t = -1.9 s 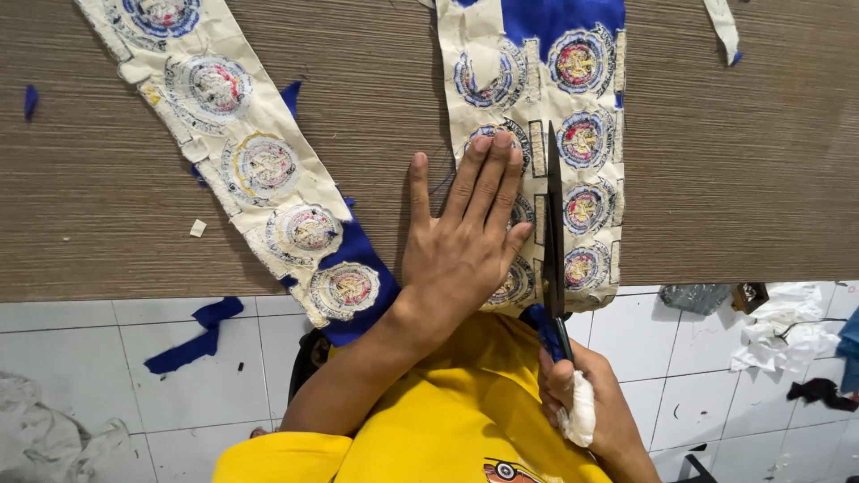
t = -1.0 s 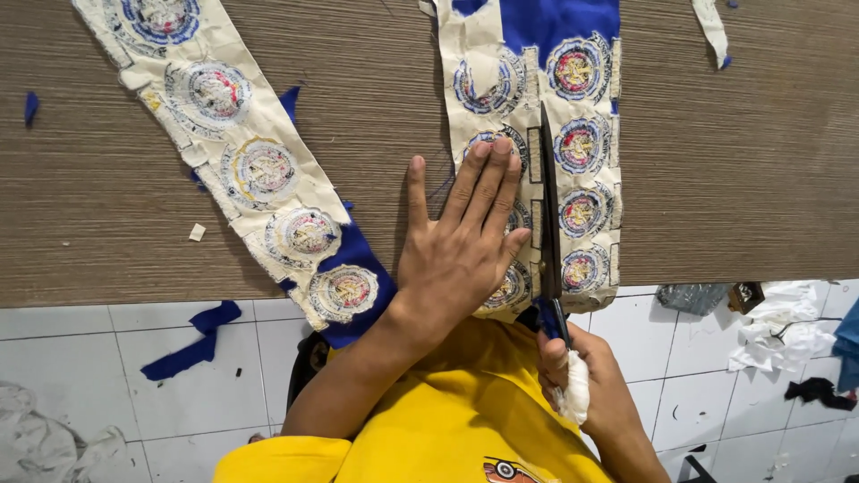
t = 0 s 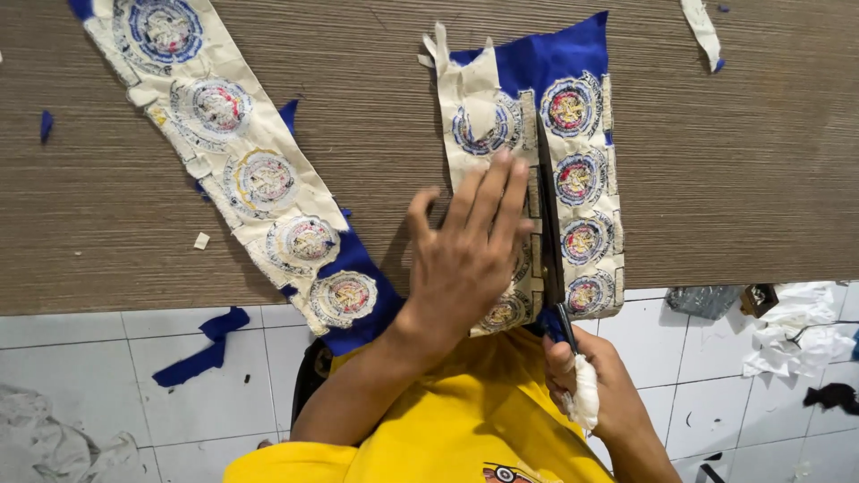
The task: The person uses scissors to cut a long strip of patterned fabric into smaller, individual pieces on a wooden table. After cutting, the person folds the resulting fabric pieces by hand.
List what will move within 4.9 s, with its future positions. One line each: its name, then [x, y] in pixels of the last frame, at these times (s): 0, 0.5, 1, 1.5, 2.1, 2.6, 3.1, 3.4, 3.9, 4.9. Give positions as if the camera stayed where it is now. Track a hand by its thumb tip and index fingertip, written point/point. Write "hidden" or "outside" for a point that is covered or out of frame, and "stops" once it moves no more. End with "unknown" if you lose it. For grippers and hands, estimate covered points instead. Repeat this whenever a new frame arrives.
large black scissors with wrapped handles: [553, 275] [550, 259] [556, 256] [555, 253] [550, 248] [549, 249] [541, 251] [562, 266] [582, 272] [588, 251]
blue emblem strip with ragged cream backing: [493, 185] [488, 188] [487, 190] [488, 190] [483, 194] [483, 196] [492, 208] [517, 223] [565, 238] [566, 257]
cream emblem strip with pointed blue end: [581, 180] [581, 180] [581, 180] [581, 180] [581, 180] [581, 180] [576, 182] [610, 194] [652, 208] [659, 212]
left hand: [532, 218]/[523, 163] [530, 201]/[519, 129] [526, 199]/[515, 133] [521, 194]/[522, 139] [512, 191]/[503, 138] [511, 192]/[507, 142] [496, 179]/[474, 143] [545, 165]/[506, 113] [596, 197]/[511, 128] [608, 223]/[508, 137]
right hand: [553, 343]/[556, 365] [547, 324]/[556, 349] [551, 321]/[555, 343] [552, 316]/[567, 347] [552, 311]/[557, 336] [552, 326]/[552, 342] [563, 340]/[550, 333] [596, 353]/[544, 345] [600, 361]/[569, 351] [603, 362]/[567, 340]

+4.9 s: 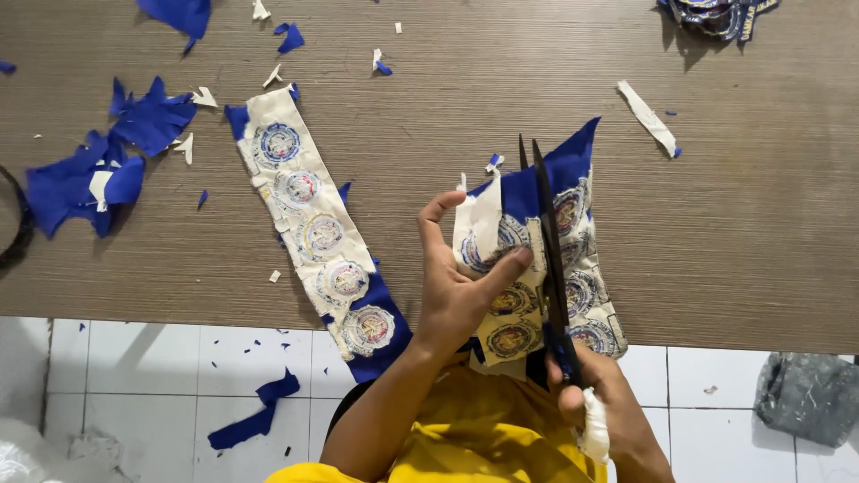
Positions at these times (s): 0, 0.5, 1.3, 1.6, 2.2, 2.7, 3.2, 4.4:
large black scissors with wrapped handles: [556, 295] [547, 235] [639, 129] [660, 138] [642, 162] [626, 159] [649, 153] [649, 153]
blue emblem strip with ragged cream backing: [507, 282] [501, 262] [486, 266] [489, 239] [488, 228] [483, 253] [503, 269] [502, 250]
cream emblem strip with pointed blue end: [577, 251] [567, 234] [608, 191] stops
left hand: [526, 253]/[468, 202] [520, 207]/[455, 142] [507, 138]/[486, 102] [461, 110]/[438, 76] [477, 143]/[456, 118] [500, 163]/[504, 108] [536, 202]/[535, 138] [504, 123]/[511, 142]
right hand: [567, 390]/[553, 382] [547, 304]/[545, 323] [622, 177]/[605, 210] [647, 213]/[666, 191] [645, 240]/[670, 228] [629, 243]/[659, 227] [571, 167]/[596, 148] [505, 315]/[468, 292]

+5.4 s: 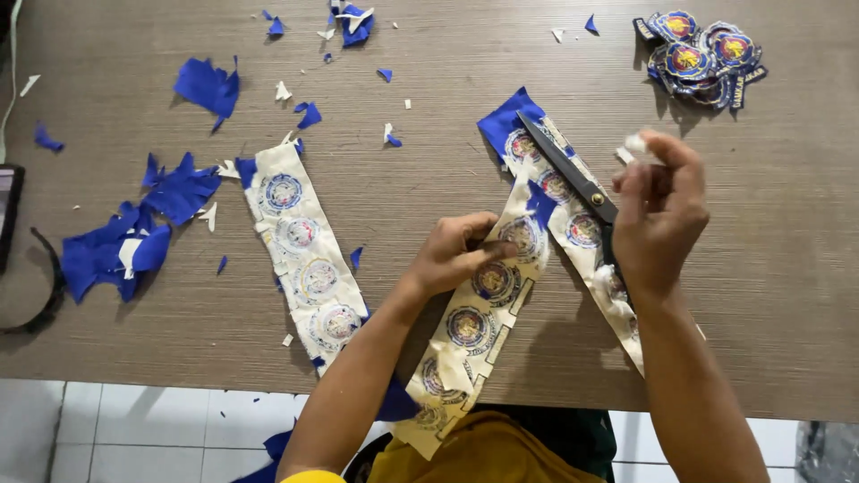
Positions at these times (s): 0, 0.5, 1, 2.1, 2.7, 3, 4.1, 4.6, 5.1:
left hand: [522, 255]/[515, 246] [517, 242]/[511, 241] [511, 229]/[505, 235] [444, 179]/[453, 164] [419, 167]/[430, 154] [483, 193]/[483, 181] [488, 196]/[493, 194] [480, 193]/[492, 201] [475, 196]/[498, 190]
right hand: [642, 161]/[650, 146] [517, 214]/[521, 211] [524, 202]/[524, 207] [494, 222]/[535, 163] [485, 228]/[515, 184] [497, 213]/[522, 167] [501, 217]/[509, 204] [516, 206]/[530, 189] [492, 235]/[498, 195]

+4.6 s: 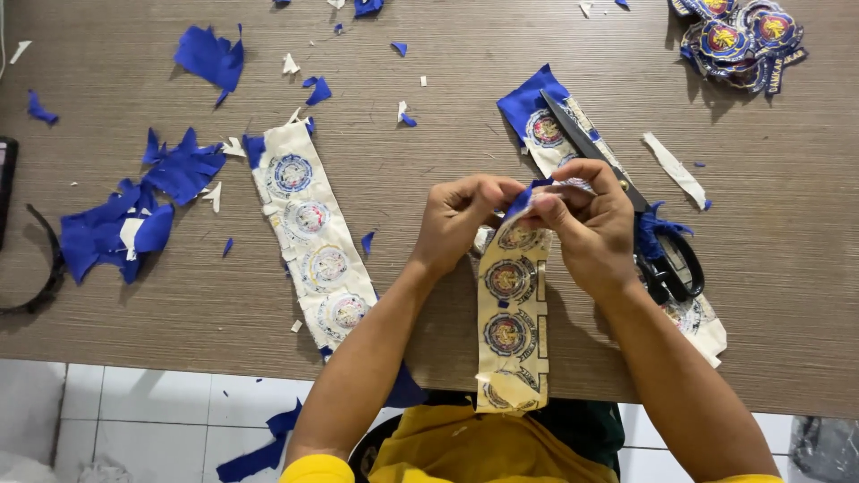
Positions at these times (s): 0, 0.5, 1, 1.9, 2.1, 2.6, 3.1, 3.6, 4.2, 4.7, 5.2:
blue emblem strip with ragged cream backing: [510, 293] [513, 291] [511, 293] [516, 291] [514, 291] [511, 289] [483, 284] [523, 282] [525, 283] [519, 221] [524, 223]
torn cream backing scrap: hidden hidden hidden hidden hidden hidden [505, 307] [576, 204] [571, 208] [674, 86] [668, 87]
left hand: [505, 180]/[517, 189] [500, 184]/[522, 177] [505, 177]/[517, 186] [503, 216]/[509, 148] [514, 209]/[509, 154] [508, 176]/[507, 175] [489, 164]/[487, 165] [529, 202]/[521, 222] [508, 179]/[504, 203] [485, 164]/[461, 134] [518, 192]/[507, 216]
right hand: [542, 195]/[557, 177] [514, 224]/[524, 182] [522, 205]/[525, 199] [514, 226]/[564, 211] [507, 228]/[550, 214] [528, 208]/[523, 212] [491, 324]/[494, 326] [592, 193]/[590, 186] [567, 198]/[557, 195] [602, 159]/[642, 122] [515, 213]/[518, 203]

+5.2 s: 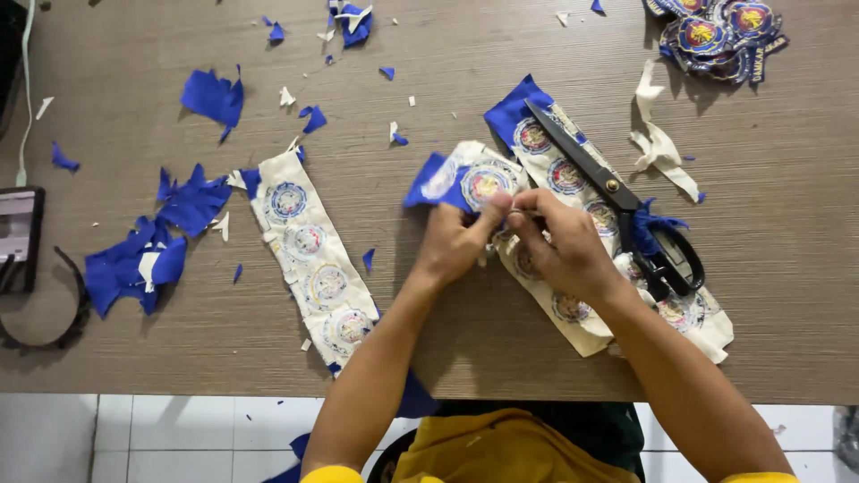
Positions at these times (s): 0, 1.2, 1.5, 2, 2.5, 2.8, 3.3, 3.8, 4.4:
blue emblem strip with ragged cream backing: [517, 228] [502, 199] [487, 189] [463, 185] [457, 167] [449, 160] [432, 179] [450, 189] [463, 191]
left hand: [507, 199]/[500, 223] [504, 196]/[514, 248] [489, 187]/[489, 230] [438, 159]/[464, 185] [462, 190]/[457, 189] [509, 189]/[499, 175] [468, 173]/[475, 195] [458, 187]/[486, 183] [530, 219]/[526, 212]
right hand: [507, 219]/[509, 210] [522, 207]/[528, 213] [497, 216]/[506, 221] [497, 337]/[509, 324] [492, 244]/[544, 207] [500, 212]/[511, 219] [538, 216]/[514, 229] [589, 170]/[574, 203] [613, 180]/[563, 175]

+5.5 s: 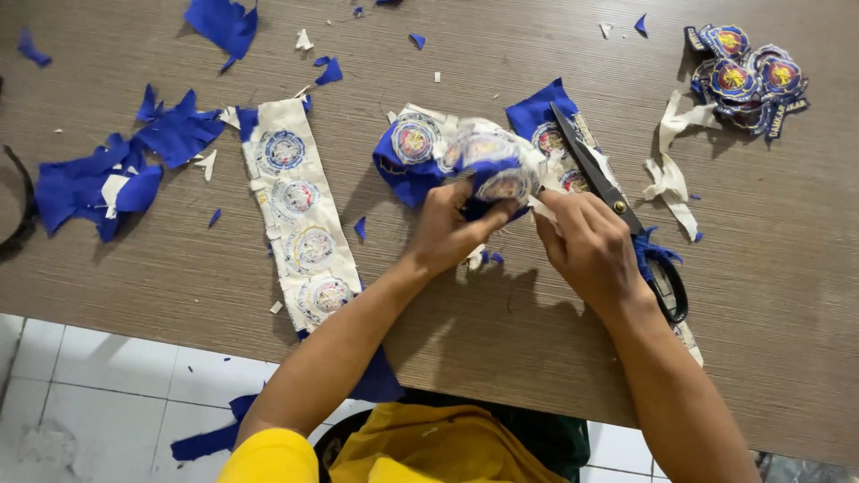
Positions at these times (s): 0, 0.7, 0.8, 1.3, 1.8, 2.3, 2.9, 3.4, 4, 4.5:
blue emblem strip with ragged cream backing: [470, 150] [465, 155] [464, 154] [468, 154] [474, 144] [481, 154] [446, 148] [489, 204] [515, 203] [510, 166]
crumpled cream backing scrap: [544, 208] [551, 225] [549, 234] [563, 217] [549, 224] [534, 253] [533, 320] [466, 343] stops
left hand: [513, 207]/[510, 181] [501, 220]/[501, 192] [521, 210]/[504, 182] [515, 204]/[509, 174] [520, 208]/[510, 216] [512, 214]/[504, 243] [436, 151]/[471, 154] [459, 149]/[517, 179] [509, 233]/[519, 192] [495, 173]/[504, 182]
right hand: [533, 210]/[538, 198] [526, 219]/[528, 210] [525, 220]/[525, 214] [540, 213]/[537, 206] [525, 220]/[534, 216] [507, 248]/[515, 253] [532, 297]/[516, 326] [559, 248]/[594, 152] [562, 189]/[590, 162] [584, 206]/[649, 153]

